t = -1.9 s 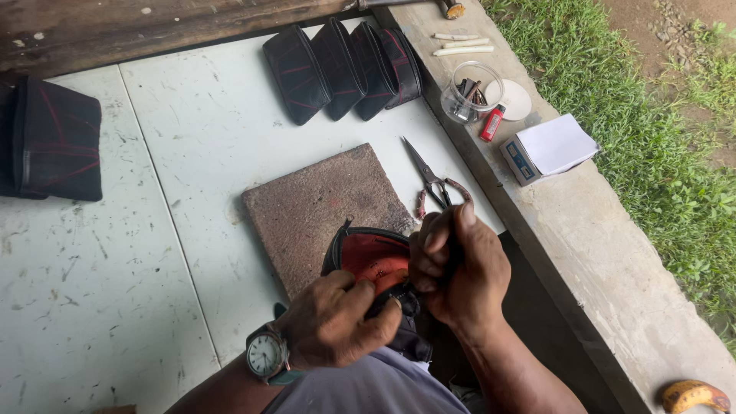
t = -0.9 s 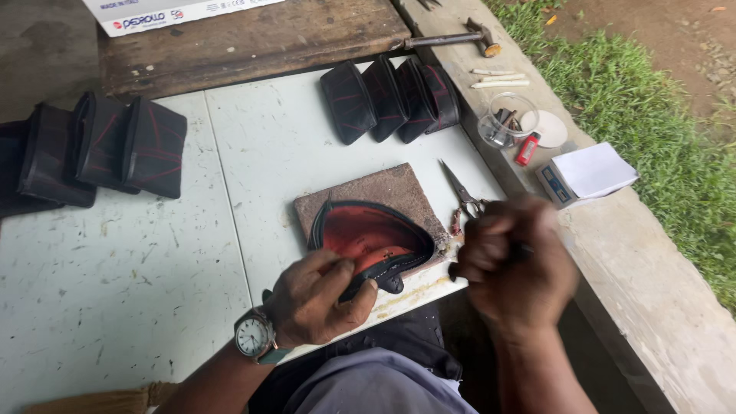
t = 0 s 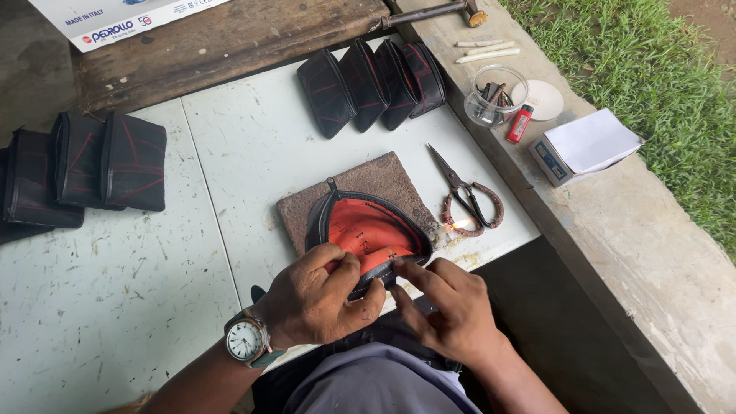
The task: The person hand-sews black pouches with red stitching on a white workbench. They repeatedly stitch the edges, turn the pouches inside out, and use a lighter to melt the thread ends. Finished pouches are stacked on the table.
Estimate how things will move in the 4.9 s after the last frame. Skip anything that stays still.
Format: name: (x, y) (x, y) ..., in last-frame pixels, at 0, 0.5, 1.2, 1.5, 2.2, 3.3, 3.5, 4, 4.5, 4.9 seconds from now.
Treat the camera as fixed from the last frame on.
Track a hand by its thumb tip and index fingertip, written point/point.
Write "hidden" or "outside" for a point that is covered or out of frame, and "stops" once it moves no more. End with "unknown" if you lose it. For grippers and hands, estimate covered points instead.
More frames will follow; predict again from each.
black pouch with red stitching: (368, 239) (397, 334) (364, 256) (374, 255) (425, 318) (464, 289) (463, 290) (397, 270) (355, 259) (369, 262)
left hand: (372, 286)/(375, 279) (369, 334)/(392, 301) (338, 259)/(354, 234) (335, 257)/(352, 235) (408, 304)/(391, 270) (436, 294)/(425, 271) (435, 296)/(426, 270) (354, 276)/(350, 228) (319, 287)/(299, 228) (260, 296)/(306, 223)
right hand: (399, 289)/(403, 258) (434, 261)/(442, 288) (449, 283)/(402, 257) (404, 304)/(416, 258) (461, 330)/(458, 301) (483, 309)/(484, 283) (481, 309)/(482, 283) (437, 318)/(463, 270) (404, 311)/(432, 255) (412, 288)/(427, 250)

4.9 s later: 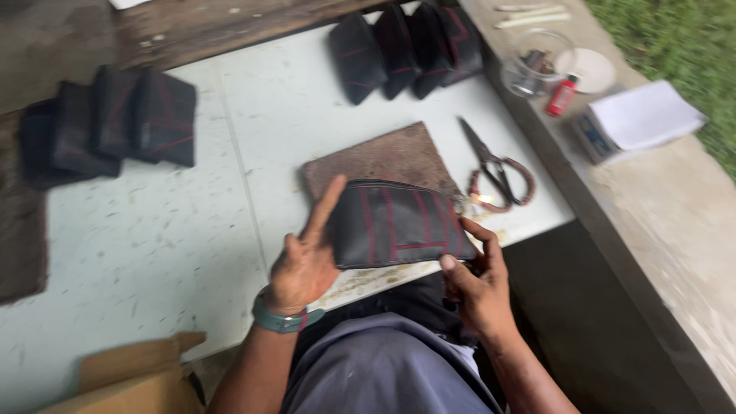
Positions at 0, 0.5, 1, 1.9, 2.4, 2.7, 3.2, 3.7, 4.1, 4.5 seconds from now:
black pouch with red stitching: (399, 225) (420, 235) (467, 303) (527, 274) (507, 265) (501, 257) (497, 247) (538, 276) (542, 272) (486, 246)
left hand: (289, 244)/(337, 180) (363, 267)/(365, 197) (479, 255)/(476, 227) (492, 232)/(480, 223) (489, 237)/(481, 234) (486, 232)/(480, 231) (481, 225)/(474, 222) (492, 232)/(489, 237) (488, 228)/(486, 235) (453, 245)/(459, 235)
right hand: (441, 257)/(458, 221) (468, 260)/(483, 227) (513, 277)/(514, 246) (526, 222)/(511, 209) (532, 249)/(526, 229) (522, 240)/(523, 224) (513, 228)/(512, 212) (523, 220)/(515, 215) (519, 209)/(511, 206) (492, 268)/(493, 243)

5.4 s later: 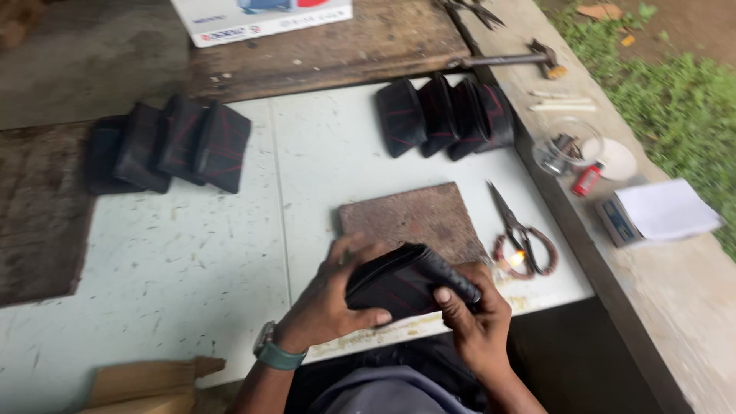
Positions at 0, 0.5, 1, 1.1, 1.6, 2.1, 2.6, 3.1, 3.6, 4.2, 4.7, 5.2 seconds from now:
black pouch with red stitching: (408, 283) (245, 140) (253, 145) (262, 155) stops
black pouch with red stitching: (400, 116) (400, 116) (385, 128) (367, 154) (461, 347) (475, 358) (482, 355) (523, 315) (517, 300) (518, 298) (515, 286) (509, 284)
left hand: (381, 312)/(373, 263) (249, 148)/(223, 141) (253, 146)/(228, 134) (267, 141)/(262, 141) (442, 320)/(461, 308) (449, 351)/(452, 351) (458, 339)/(453, 324) (506, 305)/(504, 297) (497, 307)/(492, 299) (502, 300)/(498, 292) (500, 283)/(496, 282) (495, 285)/(490, 283)
right hand: (432, 290)/(443, 271) (404, 152)/(427, 142) (398, 158)/(404, 167) (398, 199)/(400, 200) (490, 338)/(459, 328) (480, 365)/(472, 355) (501, 367)/(505, 352) (530, 324)/(545, 333) (532, 341)/(555, 334) (534, 328)/(550, 333) (543, 316)/(558, 319) (539, 313)/(553, 315)

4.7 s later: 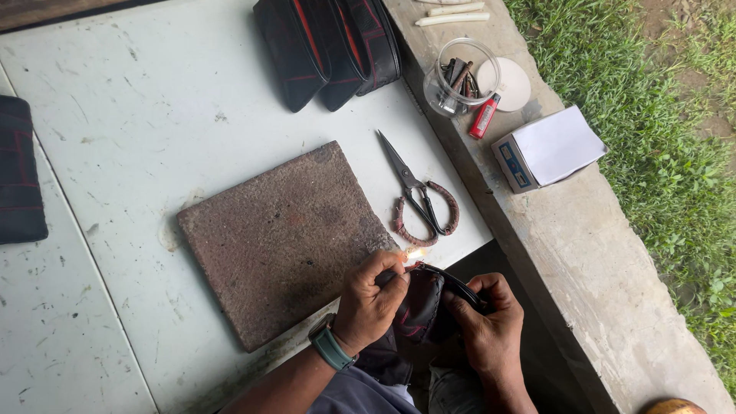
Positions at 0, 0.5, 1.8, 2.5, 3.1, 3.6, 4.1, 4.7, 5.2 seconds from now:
black pouch with red stitching: (423, 301) (418, 300) (420, 298) (420, 311) (360, 352) (333, 359) (337, 363) (355, 358) (359, 355)
left hand: (406, 273)/(401, 274) (400, 273)/(395, 274) (400, 280)/(393, 279) (398, 296)/(390, 298) outside (366, 413)/outside outside (350, 410)/outside (360, 409)/outside
right hand: (452, 293)/(466, 294) (447, 291)/(461, 291) (449, 285)/(463, 285) (445, 309)/(468, 276) outside/(423, 374) (401, 378)/(404, 360) outside (426, 380)/(437, 364) (388, 404)/(396, 379)

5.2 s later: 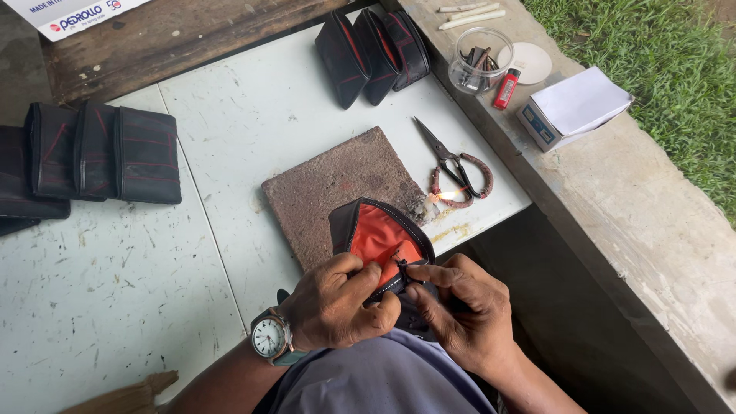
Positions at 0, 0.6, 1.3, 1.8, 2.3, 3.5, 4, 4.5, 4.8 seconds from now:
black pouch with red stitching: (383, 251) (387, 250) (463, 257) (460, 244) (461, 241) (406, 239) (372, 241) (368, 230) (373, 234)
small dark hand tool: hidden hidden hidden hidden hidden (503, 245) (442, 227) (489, 234) hidden
left hand: (388, 300)/(388, 298) (388, 301)/(387, 297) (448, 242)/(441, 237) (439, 225)/(435, 229) (440, 227)/(434, 228) (405, 265)/(401, 263) (392, 289)/(393, 283) (387, 277)/(386, 285) (384, 281)/(382, 290)
right hand: (410, 295)/(414, 272) (413, 302)/(432, 257) (477, 238)/(473, 241) (470, 223)/(465, 225) (468, 220)/(468, 223) (524, 197)/(520, 200) (472, 170)/(447, 198) (547, 184)/(509, 206) (454, 275)/(456, 250)

